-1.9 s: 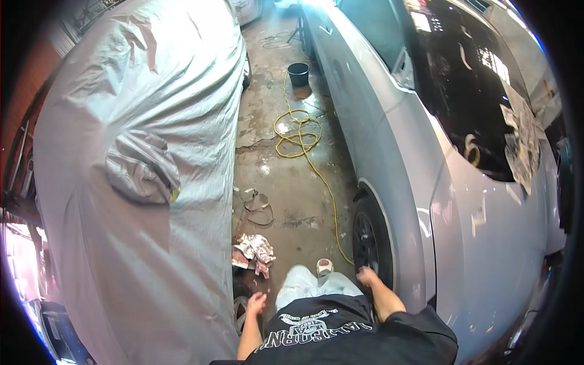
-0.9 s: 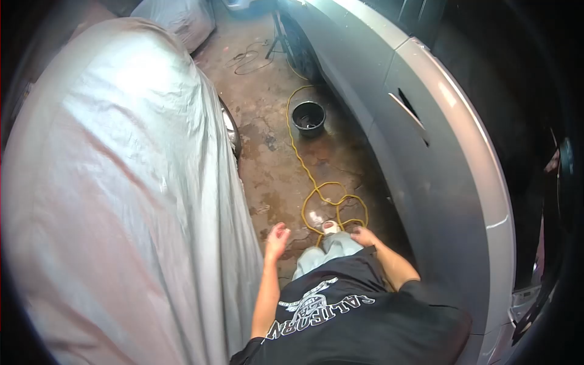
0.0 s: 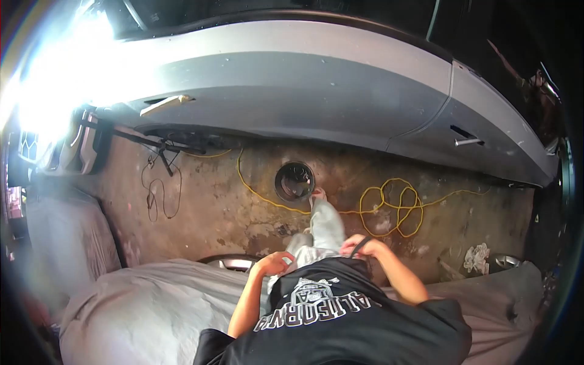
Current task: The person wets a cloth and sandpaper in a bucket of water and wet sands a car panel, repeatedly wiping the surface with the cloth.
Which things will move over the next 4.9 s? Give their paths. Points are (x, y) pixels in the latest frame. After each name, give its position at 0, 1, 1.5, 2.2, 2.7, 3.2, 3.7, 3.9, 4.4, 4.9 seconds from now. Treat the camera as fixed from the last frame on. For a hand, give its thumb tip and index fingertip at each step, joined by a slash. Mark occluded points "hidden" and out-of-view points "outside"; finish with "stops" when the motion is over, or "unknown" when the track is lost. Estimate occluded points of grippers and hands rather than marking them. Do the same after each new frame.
black cloth: hidden hidden (295, 175) (288, 183) (294, 156) (284, 57) (395, 104) (288, 105) (237, 94) (372, 59)
gray sandpaper pad: (359, 246) (299, 187) (298, 190) (297, 194) (329, 158) (341, 188) (329, 197) (323, 181) (272, 115) (312, 125)
left hand: (284, 270)/(293, 261) (271, 189)/(278, 186) (286, 180)/(293, 176) (283, 183)/(296, 176) (299, 164)/(302, 155) (277, 74)/(294, 67) (378, 101)/(399, 114) (278, 109)/(288, 117) (227, 99)/(236, 101) (352, 61)/(387, 59)
right hand: (341, 253)/(340, 255) (286, 188)/(290, 188) (301, 191)/(303, 190) (297, 191)/(299, 193) (330, 151)/(333, 156) (337, 191)/(346, 189) (328, 193)/(329, 192) (322, 178)/(327, 177) (261, 109)/(280, 117) (315, 122)/(327, 128)

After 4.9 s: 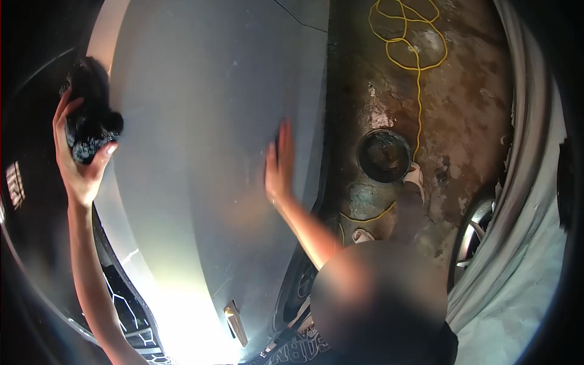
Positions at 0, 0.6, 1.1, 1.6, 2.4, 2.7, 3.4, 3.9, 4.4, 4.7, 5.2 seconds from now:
black cloth: (91, 114) (93, 108) (88, 124) (84, 130) hidden hidden hidden hidden (87, 122) stops
gray sandpaper pad: (276, 151) (290, 196) (295, 146) (300, 42) (309, 50) (322, 36) (326, 42) (312, 43) (280, 80) (299, 38) (304, 94)
left hand: (109, 136)/(79, 98) (106, 149)/(77, 100) (101, 155)/(71, 112) (92, 157)/(69, 117) unknown
right hand: (270, 146)/(284, 125) (280, 203)/(293, 180) (281, 150)/(297, 131) (291, 39)/(303, 39) (298, 45)/(314, 44) (315, 32)/(324, 31) (316, 37)/(327, 37) (303, 38)/(316, 36) (265, 90)/(279, 69) (287, 37)/(301, 31) (293, 101)/(306, 83)

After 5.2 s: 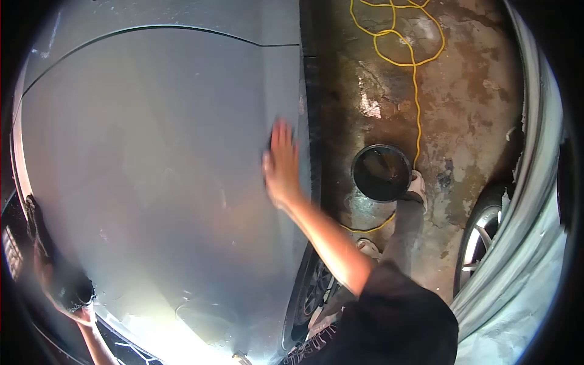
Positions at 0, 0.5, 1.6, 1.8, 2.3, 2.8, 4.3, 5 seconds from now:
black cloth: (61, 269) (58, 262) (77, 303) (78, 302) (63, 271) (64, 268) (58, 264) (67, 285)
gray sandpaper pad: (276, 142) (272, 170) (237, 336) (216, 204) (261, 127) (265, 74) (199, 218) (158, 260)
left hand: (84, 300)/(41, 262) (82, 286)/(44, 255) (85, 316)/(37, 266) (90, 317)/(43, 265) (80, 286)/(42, 256) (89, 303)/(49, 260) (89, 296)/(51, 260) (80, 292)/(47, 267)
right hand: (264, 154)/(278, 127) (258, 180)/(273, 150) (242, 355)/(228, 345) (200, 219)/(205, 177) (244, 128)/(256, 105) (253, 72)/(267, 60) (183, 235)/(193, 190) (152, 283)/(146, 247)

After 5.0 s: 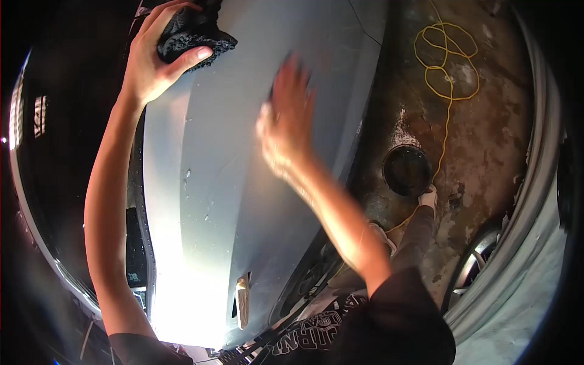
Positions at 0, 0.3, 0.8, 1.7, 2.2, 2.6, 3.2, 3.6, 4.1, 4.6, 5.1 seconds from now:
black cloth: (193, 35) (194, 38) (197, 43) (193, 36) (195, 36) (201, 24) (200, 27) (193, 29) (197, 26) (200, 25) (202, 25)
gray sandpaper pad: (285, 84) (266, 146) (305, 161) (294, 140) (318, 116) (300, 198) (354, 46) (337, 70) (338, 64) (329, 51) (313, 57)
left hand: (208, 45)/(196, 8) (214, 50)/(193, 8) (218, 44)/(197, 8) (209, 45)/(197, 7) (205, 44)/(198, 6) (203, 49)/(194, 8) (202, 61)/(185, 19) (195, 64)/(185, 20) (202, 60)/(186, 19) (207, 58)/(190, 17) (207, 49)/(198, 8)
right hand: (252, 108)/(283, 70) (250, 211)/(252, 172) (289, 183)/(302, 154) (298, 159)/(303, 128) (286, 164)/(290, 141) (285, 209)/(306, 179) (341, 59)/(352, 53) (324, 78)/(339, 64) (326, 75)/(339, 62) (313, 68)/(331, 49) (286, 98)/(304, 70)

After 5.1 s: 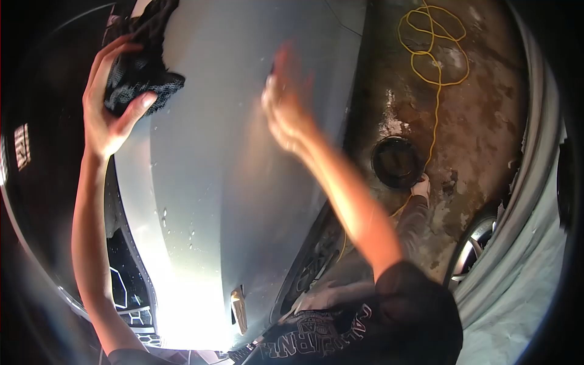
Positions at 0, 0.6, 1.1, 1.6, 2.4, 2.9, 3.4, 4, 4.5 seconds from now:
black cloth: (143, 66) (145, 91) (142, 74) (146, 65) (141, 66) (139, 71) (136, 74) (137, 97) hidden
gray sandpaper pad: (278, 68) (311, 82) (321, 100) (322, 69) (323, 60) (351, 47) (342, 77) (312, 103) (273, 114)
left hand: (154, 92)/(136, 47) (157, 99)/(136, 48) (146, 80)/(135, 38) (153, 91)/(134, 43) (149, 111)/(131, 60) (145, 110)/(127, 59) (140, 106)/(121, 57) (145, 91)/(136, 47) (160, 99)/(132, 47)
right hand: (252, 120)/(270, 83) (295, 108)/(309, 89) (306, 122)/(320, 103) (313, 78)/(314, 73) (310, 72)/(322, 64) (339, 54)/(352, 50) (329, 88)/(342, 75) (294, 120)/(306, 100) (246, 154)/(265, 117)

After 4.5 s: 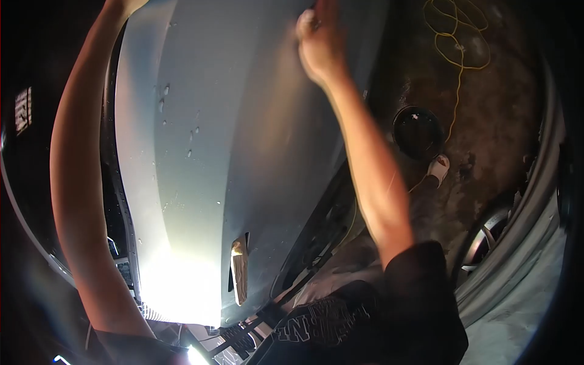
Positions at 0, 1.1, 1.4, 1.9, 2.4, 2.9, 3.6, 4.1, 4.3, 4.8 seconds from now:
gray sandpaper pad: (317, 14) (285, 210) (343, 12) outside outside outside outside outside outside outside
right hand: (281, 51)/(306, 20) (263, 216)/(289, 180) (314, 44)/(336, 19) (336, 4)/outside outside outside outside outside outside outside

